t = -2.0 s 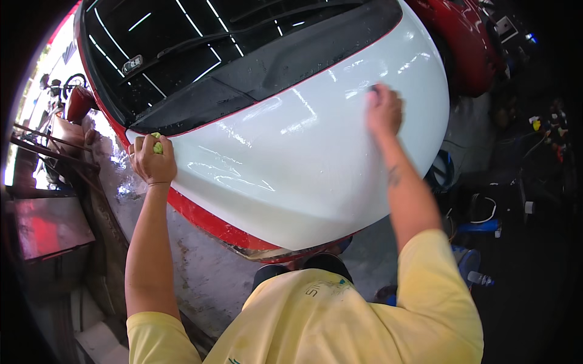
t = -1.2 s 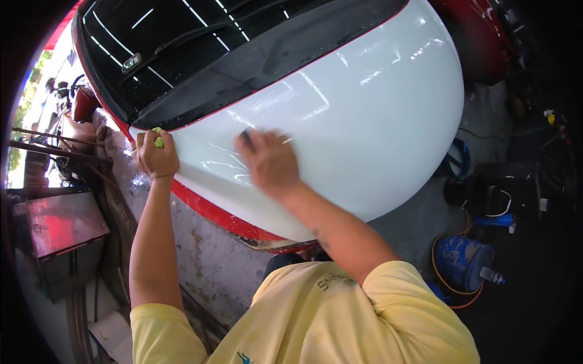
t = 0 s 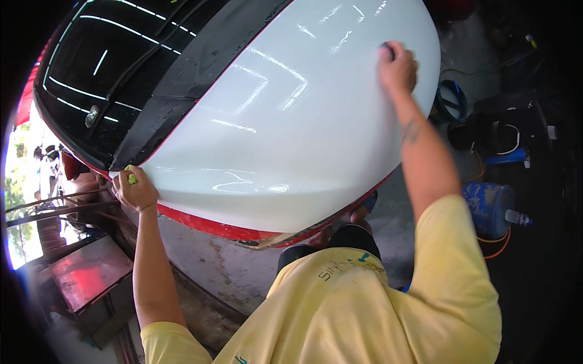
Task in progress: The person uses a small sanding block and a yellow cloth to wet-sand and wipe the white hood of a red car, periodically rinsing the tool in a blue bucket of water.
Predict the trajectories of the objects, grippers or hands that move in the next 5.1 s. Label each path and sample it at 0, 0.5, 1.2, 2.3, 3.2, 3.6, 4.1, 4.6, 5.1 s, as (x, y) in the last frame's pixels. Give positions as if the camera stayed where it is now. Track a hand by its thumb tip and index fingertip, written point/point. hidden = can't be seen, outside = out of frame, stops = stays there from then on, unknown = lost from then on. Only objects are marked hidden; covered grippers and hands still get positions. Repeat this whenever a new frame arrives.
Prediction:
small black sanding block: (388, 52) (338, 60) (320, 22) (321, 34) (399, 41) (358, 114) (359, 132) (316, 138) (280, 151)
yellow cloth: (131, 176) (144, 198) (193, 139) (191, 140) (199, 130) (194, 135) stops
left hand: (134, 166)/(133, 173) (164, 151)/(158, 155) (200, 138)/(181, 132) (197, 140)/(180, 138) (201, 121)/(185, 124) (196, 124)/(180, 128) (194, 127)/(180, 130) (201, 124)/(185, 128) (200, 126)/(186, 129)
right hand: (382, 49)/(387, 46) (334, 60)/(336, 48) (319, 25)/(320, 22) (324, 40)/(322, 38) (393, 38)/(396, 34) (353, 123)/(351, 113) (353, 142)/(353, 131) (317, 146)/(312, 137) (288, 160)/(274, 154)

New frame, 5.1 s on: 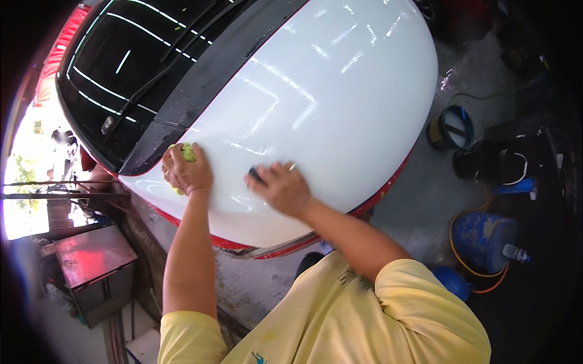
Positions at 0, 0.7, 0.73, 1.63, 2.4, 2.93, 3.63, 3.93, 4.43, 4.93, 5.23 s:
small black sanding block: (257, 177) (333, 93) (345, 81) (350, 15) (332, 170) (420, 97) (384, 96) (382, 50) (398, 16) (416, 40) (401, 131)
yellow cloth: (186, 156) (186, 155) (187, 154) (230, 167) (237, 155) (243, 162) stops
left hand: (194, 146)/(183, 146) (193, 149)/(181, 149) (194, 149)/(182, 149) (235, 166)/(221, 165) (254, 151)/(238, 137) (289, 99)/(266, 79) (275, 112)/(250, 92) (283, 122)/(265, 97) (293, 132)/(283, 102) (364, 129)/(359, 98) (357, 75)/(347, 45)
right hand: (262, 185)/(251, 178) (328, 102)/(329, 89) (341, 84)/(343, 72) (349, 18)/(351, 16) (339, 178)/(325, 172) (412, 98)/(417, 84) (387, 103)/(385, 93) (385, 58)/(386, 51) (393, 21)/(396, 15) (410, 44)/(411, 37) (394, 125)/(396, 111)

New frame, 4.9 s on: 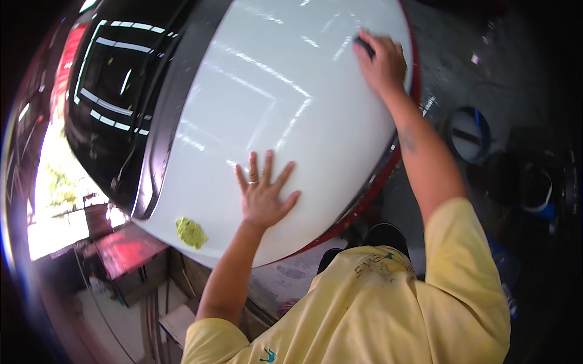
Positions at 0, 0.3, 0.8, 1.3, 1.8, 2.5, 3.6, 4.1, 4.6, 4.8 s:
small black sanding block: (363, 46) (319, 198) (346, 164) (353, 158) (367, 158) (376, 64) (370, 17) (390, 49) (325, 183) (374, 125)
left hand: (288, 189)/(278, 158) (274, 131)/(256, 97) (266, 129)/(248, 97) (264, 128)/(246, 95) (270, 113)/(248, 80) (289, 51)/(274, 20) (299, 36)/(280, 12) (285, 159)/(274, 129) (228, 200)/(212, 178) (230, 197)/(215, 174)
right hand: (353, 56)/(355, 43) (317, 186)/(312, 176) (343, 149)/(349, 135) (349, 149)/(358, 135) (358, 154)/(369, 139) (369, 71)/(371, 55) (364, 24)/(363, 15) (383, 53)/(388, 44) (318, 189)/(319, 180) (358, 134)/(367, 124)

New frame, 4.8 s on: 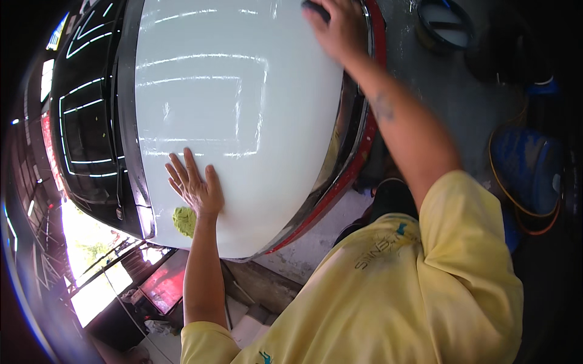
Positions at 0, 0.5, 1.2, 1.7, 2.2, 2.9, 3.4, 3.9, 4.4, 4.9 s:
small black sanding block: (315, 11) (279, 76) (239, 173) (253, 119) (301, 83) (280, 217) (443, 238) (453, 251) (456, 242) (456, 276)
left hand: (210, 167)/(185, 151) (213, 170)/(192, 152) (197, 169)/(196, 151) (215, 174)/(204, 158) (256, 195)/(253, 176) (250, 181)/(242, 159) (249, 236)/(232, 220) (203, 235)/(180, 231) (260, 241)/(244, 225) (213, 212)/(185, 198)
right hand: (303, 27)/(308, 15) (297, 5)/outside (237, 170)/(232, 161) (250, 126)/(247, 113) (295, 83)/(299, 66) (279, 216)/(277, 210) (437, 235)/(450, 229) (445, 247)/(456, 241) (448, 241)/(461, 232) (452, 273)/(462, 270)

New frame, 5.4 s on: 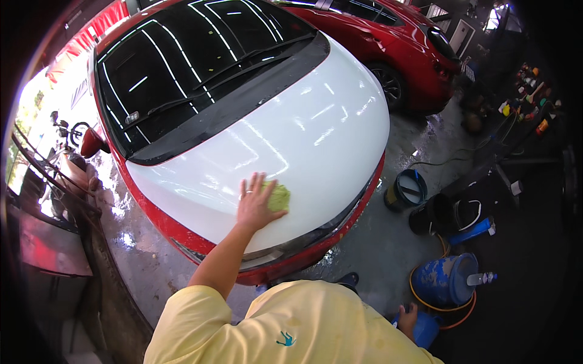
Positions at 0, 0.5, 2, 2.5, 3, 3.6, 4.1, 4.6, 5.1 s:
small black sanding block: (407, 308) hidden (464, 181) (434, 188) hidden hidden hidden hidden hidden
yellow cloth: (275, 197) (245, 190) (380, 122) (397, 155) (391, 173) (393, 179) stops
left hand: (283, 213)/(272, 180) (265, 191)/(234, 183) (382, 127)/(381, 116) (403, 153)/(395, 154) (395, 177)/(387, 170) (393, 185)/(392, 172) stops
right hand: (400, 307)/(411, 302) (419, 310)/(423, 310) (461, 182)/(464, 178) (436, 182)/(430, 182) (405, 203)/(403, 205) (387, 220)/(387, 222) (404, 193)/(399, 199) (401, 198)/(400, 209) (409, 194)/(406, 198)

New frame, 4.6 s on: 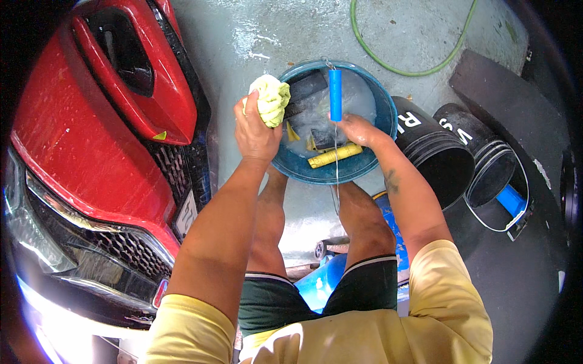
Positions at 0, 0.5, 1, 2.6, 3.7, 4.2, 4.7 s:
yellow cloth: (270, 99) (270, 101) (269, 98) (327, 140) stops
olive-yellow sanding tube: hidden (351, 138) (381, 145) (358, 136) hidden hidden hidden
thin yellow sanding stick: hidden hidden hidden hidden hidden (363, 109) (360, 122)
left hand: (276, 116)/(255, 89) (279, 116)/(257, 91) (276, 119)/(263, 92) (252, 90)/(252, 92) (272, 93)/(272, 88) stops
right hand: (329, 116)/(338, 122) (347, 123)/(343, 120) (393, 141)/(374, 127) (358, 144)/(368, 135) (326, 124)/(323, 111) (360, 116)/(361, 99) (366, 126)/(359, 112)

